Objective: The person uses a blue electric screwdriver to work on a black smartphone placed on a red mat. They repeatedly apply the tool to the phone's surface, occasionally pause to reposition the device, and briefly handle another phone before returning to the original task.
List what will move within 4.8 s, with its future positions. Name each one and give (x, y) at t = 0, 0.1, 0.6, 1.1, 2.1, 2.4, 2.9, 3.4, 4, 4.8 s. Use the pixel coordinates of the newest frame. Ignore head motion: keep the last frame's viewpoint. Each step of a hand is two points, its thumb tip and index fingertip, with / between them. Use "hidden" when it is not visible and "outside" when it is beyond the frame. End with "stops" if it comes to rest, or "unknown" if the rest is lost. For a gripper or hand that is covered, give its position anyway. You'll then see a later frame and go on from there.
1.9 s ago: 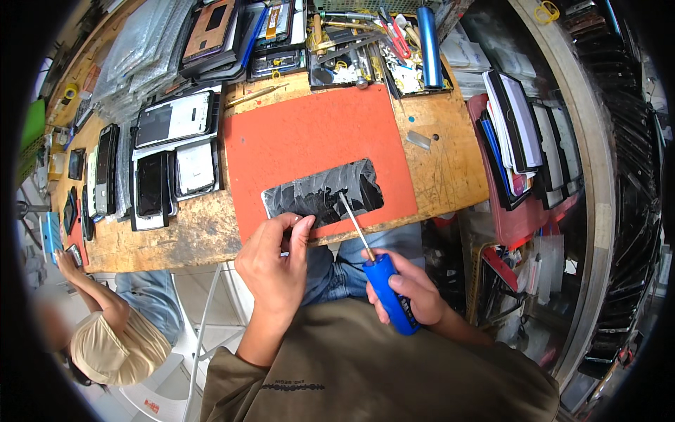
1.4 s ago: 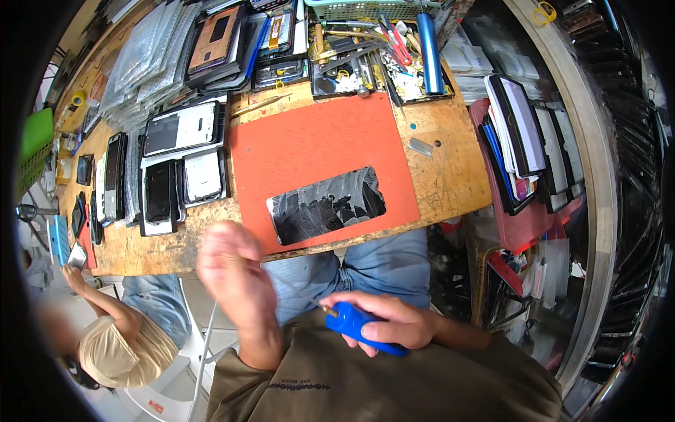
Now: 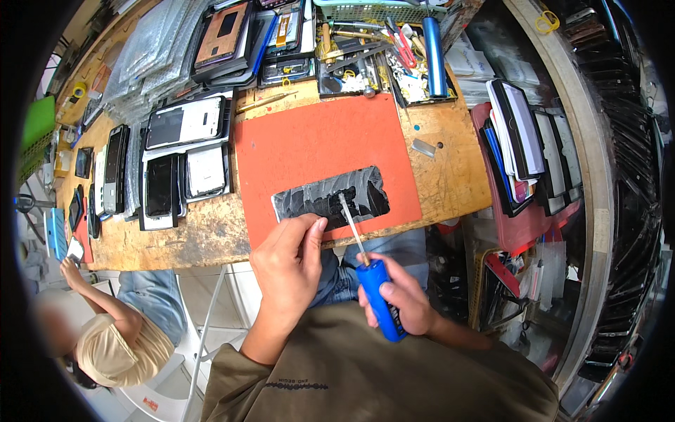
blue electric screwdriver: (380, 299) (370, 307) (375, 303) (384, 303) (395, 295) (392, 300) (380, 308) (399, 306) (403, 307) (380, 316)
left hand: (321, 224)/(316, 226) (325, 231)/(323, 236) (282, 217)/(283, 211) (320, 229)/(319, 227) (321, 229)/(318, 229) (325, 231)/(322, 236) (265, 210)/(275, 214) (327, 229)/(324, 224) (329, 227)/(324, 227) (302, 233)/(316, 238)
right hand: (381, 284)/(359, 257) (368, 301)/(346, 269) (371, 291)/(349, 268) (385, 287)/(361, 265) (400, 278)/(374, 258) (393, 291)/(367, 264) (377, 302)/(352, 278) (404, 292)/(378, 272) (409, 294)/(385, 271) (379, 320)/(350, 283)

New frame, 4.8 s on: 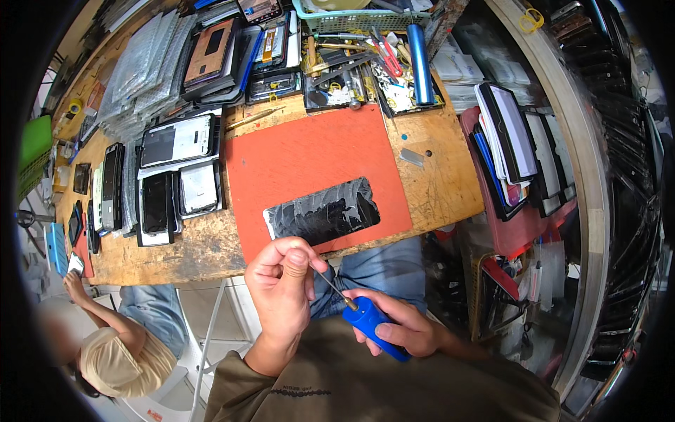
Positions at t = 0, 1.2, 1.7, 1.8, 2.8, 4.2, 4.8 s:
blue electric screwdriver: (374, 326) (400, 314) (394, 312) (395, 311) (401, 306) (394, 302) (396, 300)
left hand: (292, 247)/(307, 252) (318, 238)/(315, 233) (316, 240)/(316, 235) (317, 239)/(316, 234) (319, 237)/(317, 233) (320, 239)/(317, 235) (320, 240)/(316, 238)
right hand: (373, 330)/(344, 294) (402, 300)/(378, 279) (394, 300)/(371, 278) (395, 299)/(372, 277) (403, 293)/(380, 269) (396, 286)/(372, 265) (398, 284)/(374, 263)

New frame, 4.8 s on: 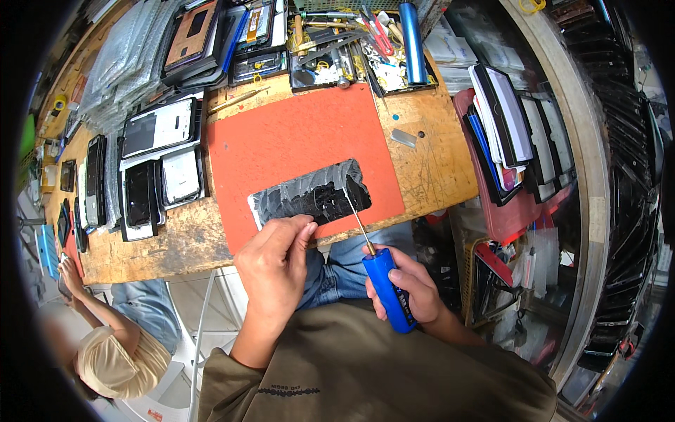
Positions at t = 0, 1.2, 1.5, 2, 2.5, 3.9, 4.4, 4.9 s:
blue electric screwdriver: (389, 288) (358, 321) (376, 296) (368, 305) (382, 284) (384, 285) (367, 304) (360, 315)
left hand: (308, 227)/(304, 224) (191, 234)/(207, 232) (269, 229)/(273, 221) (249, 213)/(261, 209) (304, 223)/(302, 219) (305, 222)/(301, 221) (283, 232)/(295, 229) (215, 221)/(229, 223)
right hand: (390, 272)/(365, 249) (358, 320)/(324, 284) (372, 283)/(346, 259) (366, 295)/(337, 269) (384, 264)/(357, 244) (385, 267)/(360, 246) (367, 301)/(335, 268) (360, 316)/(324, 279)

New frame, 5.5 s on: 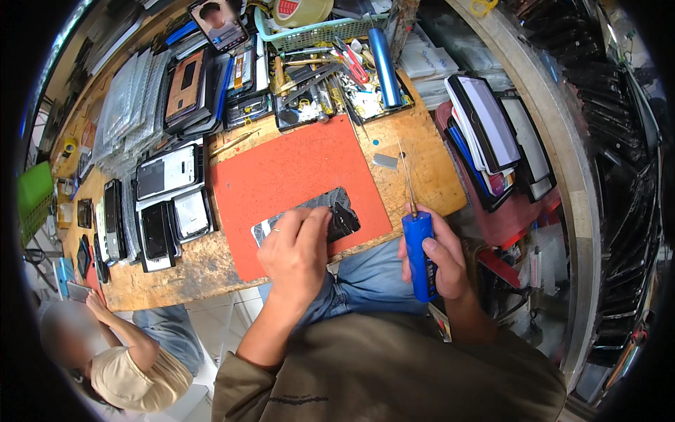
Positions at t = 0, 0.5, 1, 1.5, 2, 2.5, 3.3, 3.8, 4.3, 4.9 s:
blue electric screwdriver: (420, 255) (417, 253) (420, 255) (342, 225) (347, 214) (377, 226) (385, 314) (391, 309) (382, 314) (354, 330)
black smartphone screen with glue residue: (307, 222) (307, 222) (307, 222) (305, 231) (310, 210) (286, 206) stops
left hand: (328, 223)/(329, 214) (326, 222)/(326, 214) (363, 311)/(364, 307) (208, 276)/(214, 276) (187, 268)/(189, 268) (184, 269)/(184, 268) (316, 268)/(303, 237) (316, 268)/(295, 239) (315, 271)/(294, 237) (306, 272)/(293, 236)
right hand: (425, 239)/(410, 205) (423, 239)/(408, 206) (419, 245)/(409, 205) (350, 257)/(325, 189) (333, 249)/(337, 172) (362, 247)/(371, 187) (381, 307)/(356, 287) (386, 301)/(363, 282) (379, 305)/(356, 287) (352, 318)/(332, 298)

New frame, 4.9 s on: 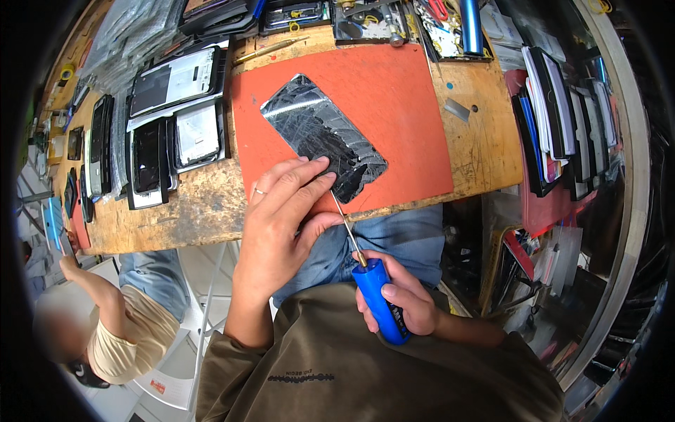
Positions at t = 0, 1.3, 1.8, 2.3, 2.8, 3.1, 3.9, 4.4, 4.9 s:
blue electric screwdriver: (380, 299) (394, 288) (406, 275) (417, 284) (418, 281) (420, 279) (428, 279) (394, 302) (416, 282)
left hand: (336, 223)/(331, 176) (344, 221)/(325, 183) (364, 207)/(328, 185) (362, 222)/(326, 185) (367, 216)/(326, 187) (370, 211)/(327, 187) (357, 204)/(322, 188) (307, 225)/(312, 234) (341, 210)/(331, 205)
right hand: (383, 286)/(355, 256) (397, 276)/(370, 245) (410, 259)/(385, 228) (420, 270)/(386, 246) (424, 267)/(389, 242) (426, 266)/(392, 240) (435, 267)/(405, 236) (395, 306)/(355, 271) (415, 270)/(387, 242)

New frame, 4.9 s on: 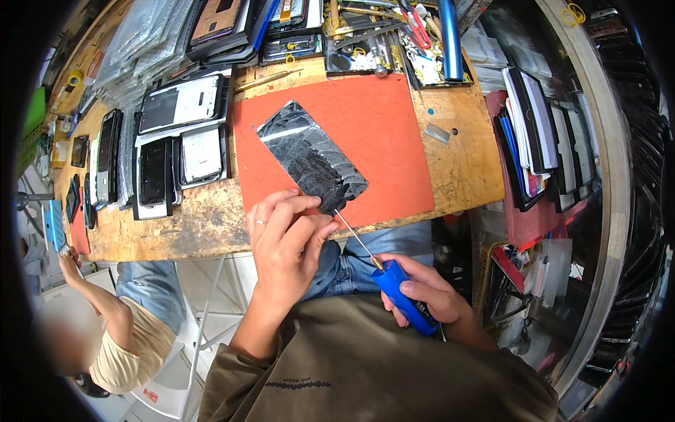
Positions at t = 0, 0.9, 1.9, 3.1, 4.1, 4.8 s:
blue electric screwdriver: (403, 295) (404, 284) (412, 292) (406, 288) (389, 297) (407, 281)
left hand: (331, 228)/(322, 223) (331, 226)/(322, 223) (334, 227)/(325, 228) (336, 220)/(328, 220) (291, 206)/(290, 211) (331, 212)/(323, 212)
right hand: (401, 284)/(376, 258) (405, 270)/(382, 243) (412, 284)/(387, 251) (409, 272)/(384, 246) (386, 290)/(359, 261) (407, 266)/(383, 239)

